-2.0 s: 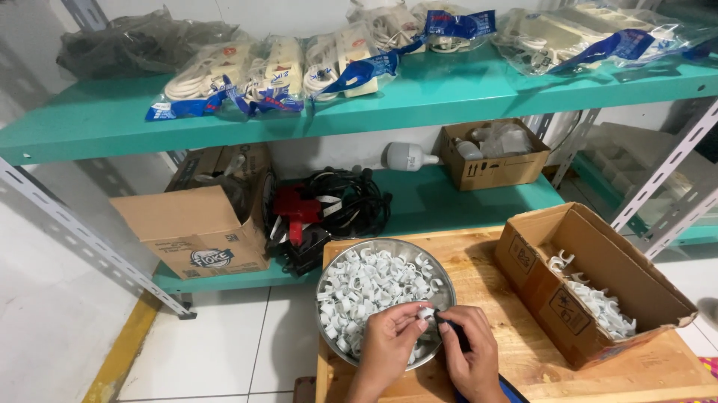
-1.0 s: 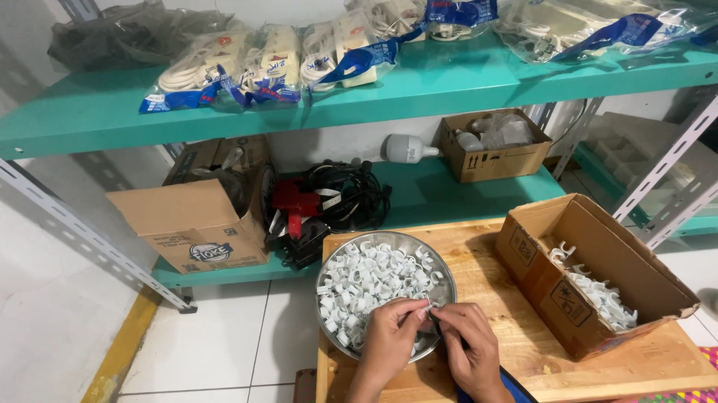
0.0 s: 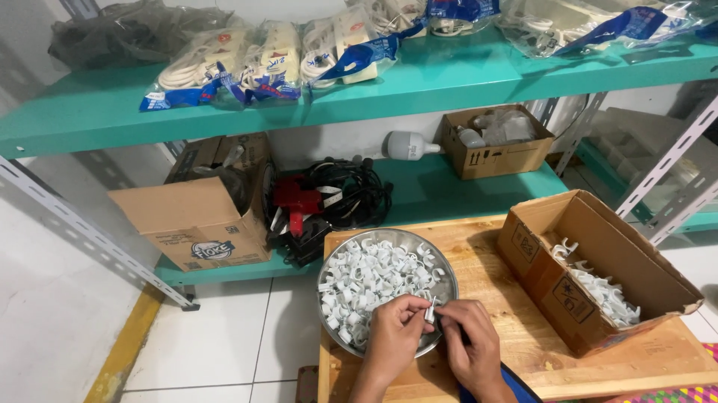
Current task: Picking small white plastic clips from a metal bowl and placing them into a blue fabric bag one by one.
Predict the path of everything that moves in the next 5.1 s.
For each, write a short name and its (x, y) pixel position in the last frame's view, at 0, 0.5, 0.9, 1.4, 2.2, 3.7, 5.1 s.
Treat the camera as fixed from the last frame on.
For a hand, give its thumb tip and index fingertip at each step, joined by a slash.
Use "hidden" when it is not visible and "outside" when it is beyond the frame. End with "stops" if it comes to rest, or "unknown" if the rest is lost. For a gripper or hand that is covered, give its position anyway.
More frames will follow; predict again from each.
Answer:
left hand: (423, 314)/(434, 307) (426, 314)/(432, 310) (426, 311)/(433, 307) (436, 316)/(434, 299) (430, 314)/(434, 298) (425, 307)/(435, 296) (434, 314)/(430, 291)

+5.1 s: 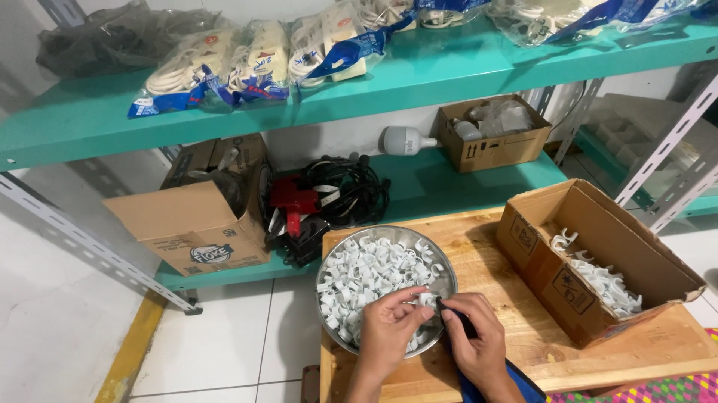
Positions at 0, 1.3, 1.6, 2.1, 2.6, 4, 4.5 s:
blue fabric cloth with black trim: (485, 376) (474, 373) (470, 370) (470, 366) (473, 370) stops
left hand: (433, 311)/(428, 288) (434, 309)/(432, 298) (440, 317)/(442, 296) (436, 308)/(435, 295) (430, 304)/(431, 293) (426, 301)/(431, 289) (430, 302)/(436, 299)
right hand: (446, 311)/(442, 305) (438, 315)/(440, 309) (446, 312)/(448, 303) (461, 301)/(463, 294) (438, 318)/(441, 311) (457, 307)/(457, 302) (439, 315)/(438, 305)

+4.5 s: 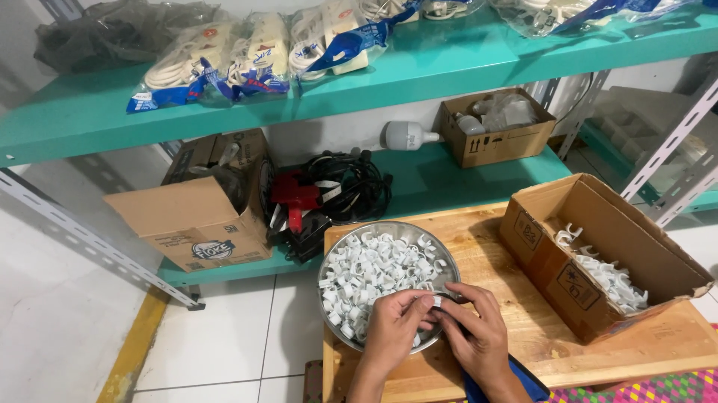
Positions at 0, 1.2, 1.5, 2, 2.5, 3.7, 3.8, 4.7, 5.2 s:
blue fabric cloth with black trim: (473, 369) (474, 372) (502, 366) (625, 363) (571, 354) (491, 378) (488, 378) (498, 380) (499, 379)
small white plastic clip: (436, 301) (436, 297) (503, 291) (621, 270) hidden hidden hidden hidden hidden
small white plastic clip: hidden hidden hidden hidden hidden (446, 296) (444, 297) (444, 309) (446, 312)
left hand: (432, 299)/(439, 295) (431, 296)/(433, 285) (493, 289)/(497, 281) (641, 262)/(630, 256) (550, 279)/(552, 277) (443, 293)/(447, 290) (443, 295)/(447, 291) (438, 303)/(446, 303) (441, 309)/(448, 311)
right hand: (441, 312)/(441, 302) (458, 301)/(455, 292) (524, 309)/(527, 301) (669, 282)/(676, 286) (578, 294)/(589, 289) (466, 313)/(464, 303) (464, 314)/(462, 304) (459, 319)/(453, 313) (455, 322)/(455, 310)

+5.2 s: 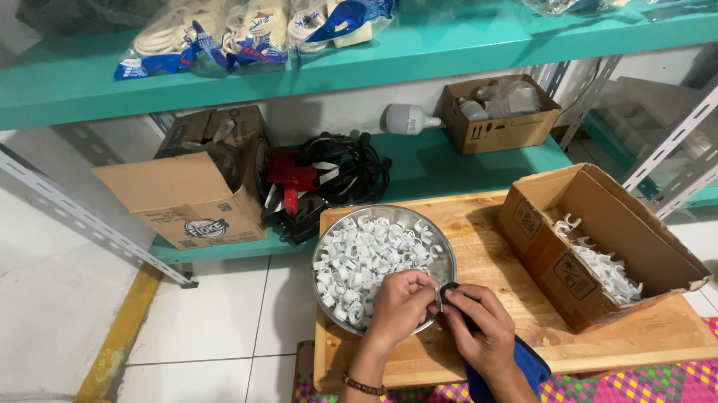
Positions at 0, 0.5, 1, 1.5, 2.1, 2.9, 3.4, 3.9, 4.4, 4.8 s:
left hand: (433, 292)/(441, 295) (439, 291)/(443, 290) (444, 297)/(447, 284) (447, 293)/(452, 277) (443, 289)/(445, 287) (446, 292)/(451, 280) (442, 289)/(447, 281) (442, 289)/(445, 282) (454, 306)/(453, 279) (455, 300)/(452, 281)
right hand: (447, 305)/(448, 294) (441, 308)/(448, 291) (446, 305)/(454, 288) (445, 305)/(453, 286) (449, 304)/(455, 296) (450, 301)/(456, 285) (450, 300)/(456, 285) (446, 303)/(453, 290) (455, 297)/(459, 289) (458, 297)/(460, 286)

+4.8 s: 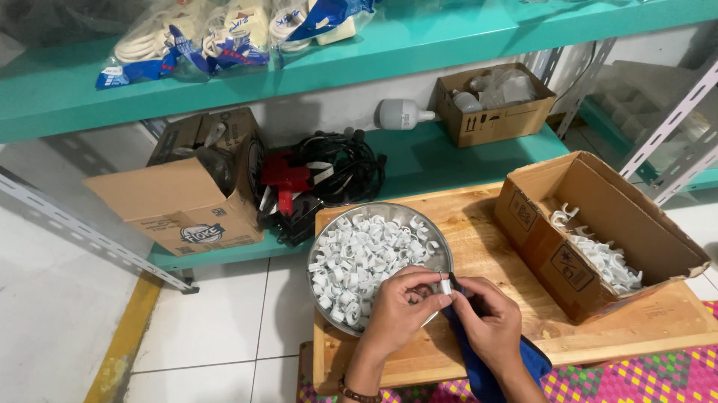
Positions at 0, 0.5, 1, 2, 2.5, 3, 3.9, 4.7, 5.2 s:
left hand: (451, 298)/(448, 278) (449, 296)/(449, 275) (444, 294)/(443, 275) (444, 294)/(446, 276) (436, 294)/(440, 268) (438, 291)/(435, 259) (443, 290)/(442, 289) (427, 279)/(431, 260) (435, 283)/(434, 270)
right hand: (455, 294)/(456, 282) (450, 296)/(453, 284) (446, 299)/(448, 294) (451, 294)/(443, 281) (446, 292)/(444, 279) (445, 293)/(443, 278) (448, 294)/(445, 284) (453, 292)/(456, 286) (455, 292)/(455, 281)

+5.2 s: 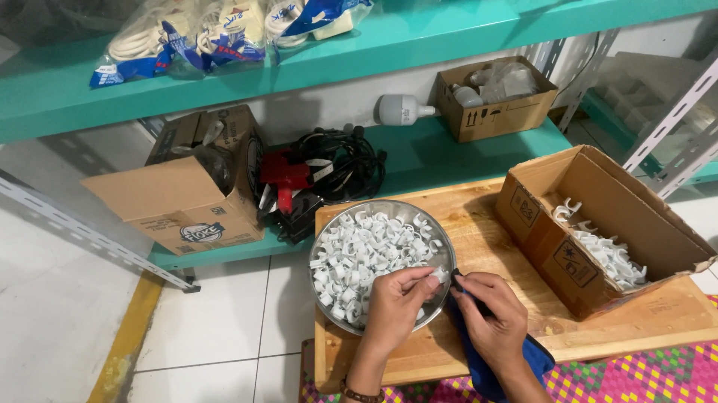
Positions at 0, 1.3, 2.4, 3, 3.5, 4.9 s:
blue fabric cloth with black trim: (478, 349) (482, 352) (596, 342) (589, 347) (461, 361) (458, 358)
left hand: (436, 281)/(436, 267) (434, 278)/(436, 267) (603, 251)/(599, 252) (580, 277)/(592, 269) (393, 297)/(407, 281) (411, 277)/(411, 266)
right hand: (457, 290)/(458, 279) (452, 293)/(449, 286) (660, 266)/(671, 260) (596, 277)/(608, 266) (436, 280)/(434, 275) (437, 286)/(434, 278)

